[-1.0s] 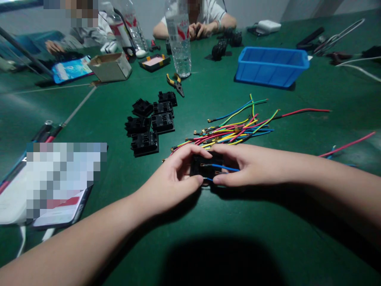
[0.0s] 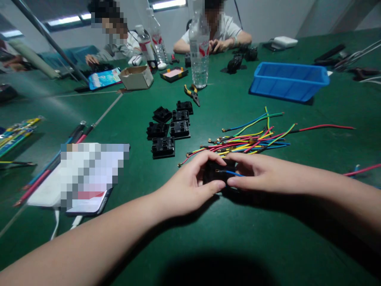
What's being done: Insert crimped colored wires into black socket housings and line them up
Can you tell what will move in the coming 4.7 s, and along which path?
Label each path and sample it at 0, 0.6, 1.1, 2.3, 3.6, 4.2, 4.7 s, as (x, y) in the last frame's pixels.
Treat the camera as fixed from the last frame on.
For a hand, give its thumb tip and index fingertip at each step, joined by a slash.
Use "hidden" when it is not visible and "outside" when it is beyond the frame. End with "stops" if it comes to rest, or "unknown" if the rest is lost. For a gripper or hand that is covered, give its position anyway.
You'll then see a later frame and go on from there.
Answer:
black socket housing with blue and red wires: (217, 175) (222, 174) (198, 153) (226, 103) stops
bunch of colored crimped wires: (247, 141) (247, 141) (247, 141) (249, 146) (253, 137) (259, 136) (259, 136)
green crimped wire: hidden hidden hidden hidden (263, 122) (269, 124) (300, 119)
left hand: (227, 184)/(226, 167) (219, 161)/(217, 161) (182, 136)/(188, 142) (211, 159)/(210, 169) (216, 174)/(219, 181) stops
right hand: (226, 184)/(218, 171) (229, 196)/(217, 168) (235, 164)/(240, 166) (228, 172)/(222, 138) (270, 111)/(268, 118) (293, 118)/(284, 123) (325, 119)/(324, 116)

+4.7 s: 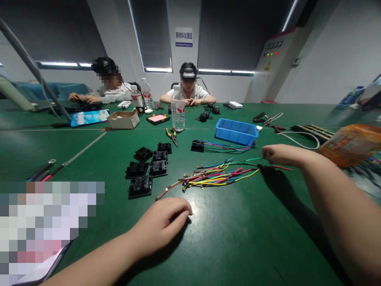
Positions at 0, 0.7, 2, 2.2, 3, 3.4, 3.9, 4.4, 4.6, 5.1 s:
black socket housing: (141, 187) (141, 187) (176, 202) (185, 217) (198, 214) stops
bunch of colored crimped wires: (215, 176) (213, 177) (209, 171) stops
red crimped wire: (174, 185) (174, 185) (174, 185) (174, 185) (174, 185) (174, 185) (181, 176) (176, 174) (178, 179) (191, 183)
left hand: (187, 213)/(190, 219) (188, 213)/(191, 220) (181, 204)/(182, 184) (185, 213)/(193, 193) (189, 221)/(193, 202) (187, 204)/(186, 196) (169, 185)/(168, 187) (161, 178)/(159, 178) (157, 182)/(157, 180) (181, 204)/(186, 201)
right hand: (262, 160)/(262, 158) (207, 183)/(206, 165) (210, 175)/(213, 166) (210, 174)/(213, 165) (214, 174)/(212, 164) (213, 174)/(211, 167) (214, 175)/(211, 167) (213, 175)/(211, 167) (213, 175)/(210, 167) (211, 187)/(204, 181)

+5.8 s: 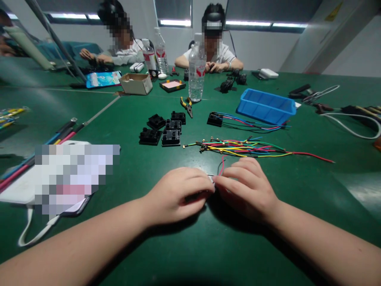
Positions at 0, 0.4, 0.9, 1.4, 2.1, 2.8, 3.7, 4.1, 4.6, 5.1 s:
red crimped wire: (223, 167) (222, 173) (223, 169) (217, 172) (214, 176) (213, 177) stops
left hand: (206, 195)/(215, 195) (204, 188)/(211, 178) (209, 186)/(215, 177) (207, 181)/(208, 177) (204, 180)/(207, 182) (202, 182)/(207, 183) stops
right hand: (222, 187)/(214, 181) (224, 179)/(221, 177) (226, 177)/(222, 173) (223, 180)/(218, 182) (220, 186)/(216, 186) stops

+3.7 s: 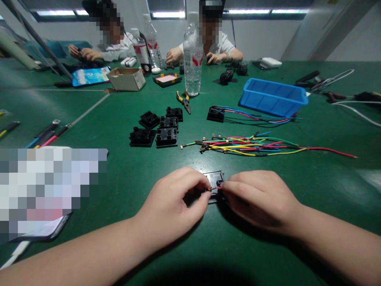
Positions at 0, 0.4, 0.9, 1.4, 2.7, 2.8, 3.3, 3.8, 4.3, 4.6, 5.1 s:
left hand: (205, 193)/(210, 193) (205, 192)/(210, 192) (204, 193)/(210, 192) (204, 191)/(209, 192) (205, 192)/(208, 194) (205, 192)/(208, 194) (205, 191)/(208, 194) (205, 194)/(207, 194) (198, 197)/(208, 195) (198, 196)/(204, 197) (199, 197)/(194, 208)

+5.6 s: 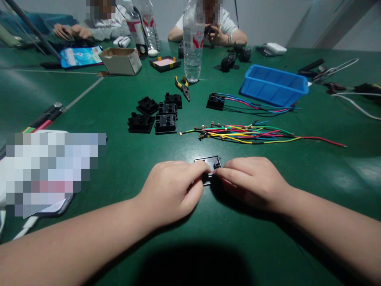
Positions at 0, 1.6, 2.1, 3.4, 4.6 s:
red crimped wire: (213, 172) (220, 175) (211, 169) stops
left hand: (198, 179)/(206, 176) (210, 178)/(211, 175) (206, 174)/(208, 172) stops
right hand: (222, 179)/(217, 177) (225, 178)/(210, 170) (225, 177)/(208, 170) (221, 181)/(207, 168) (225, 182)/(206, 172)

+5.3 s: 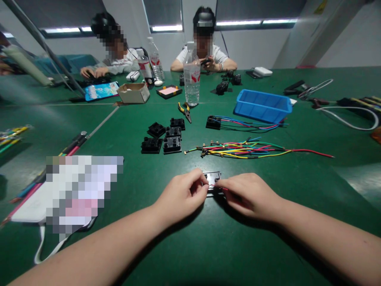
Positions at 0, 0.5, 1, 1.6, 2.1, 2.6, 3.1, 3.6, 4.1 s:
left hand: (206, 188)/(206, 190) (207, 186)/(207, 188) (206, 186)/(207, 187) (199, 186)/(206, 185) (199, 186)/(207, 185) (199, 186)/(208, 183) (201, 188)/(209, 186) (204, 190)/(211, 188) (204, 187)/(211, 180)

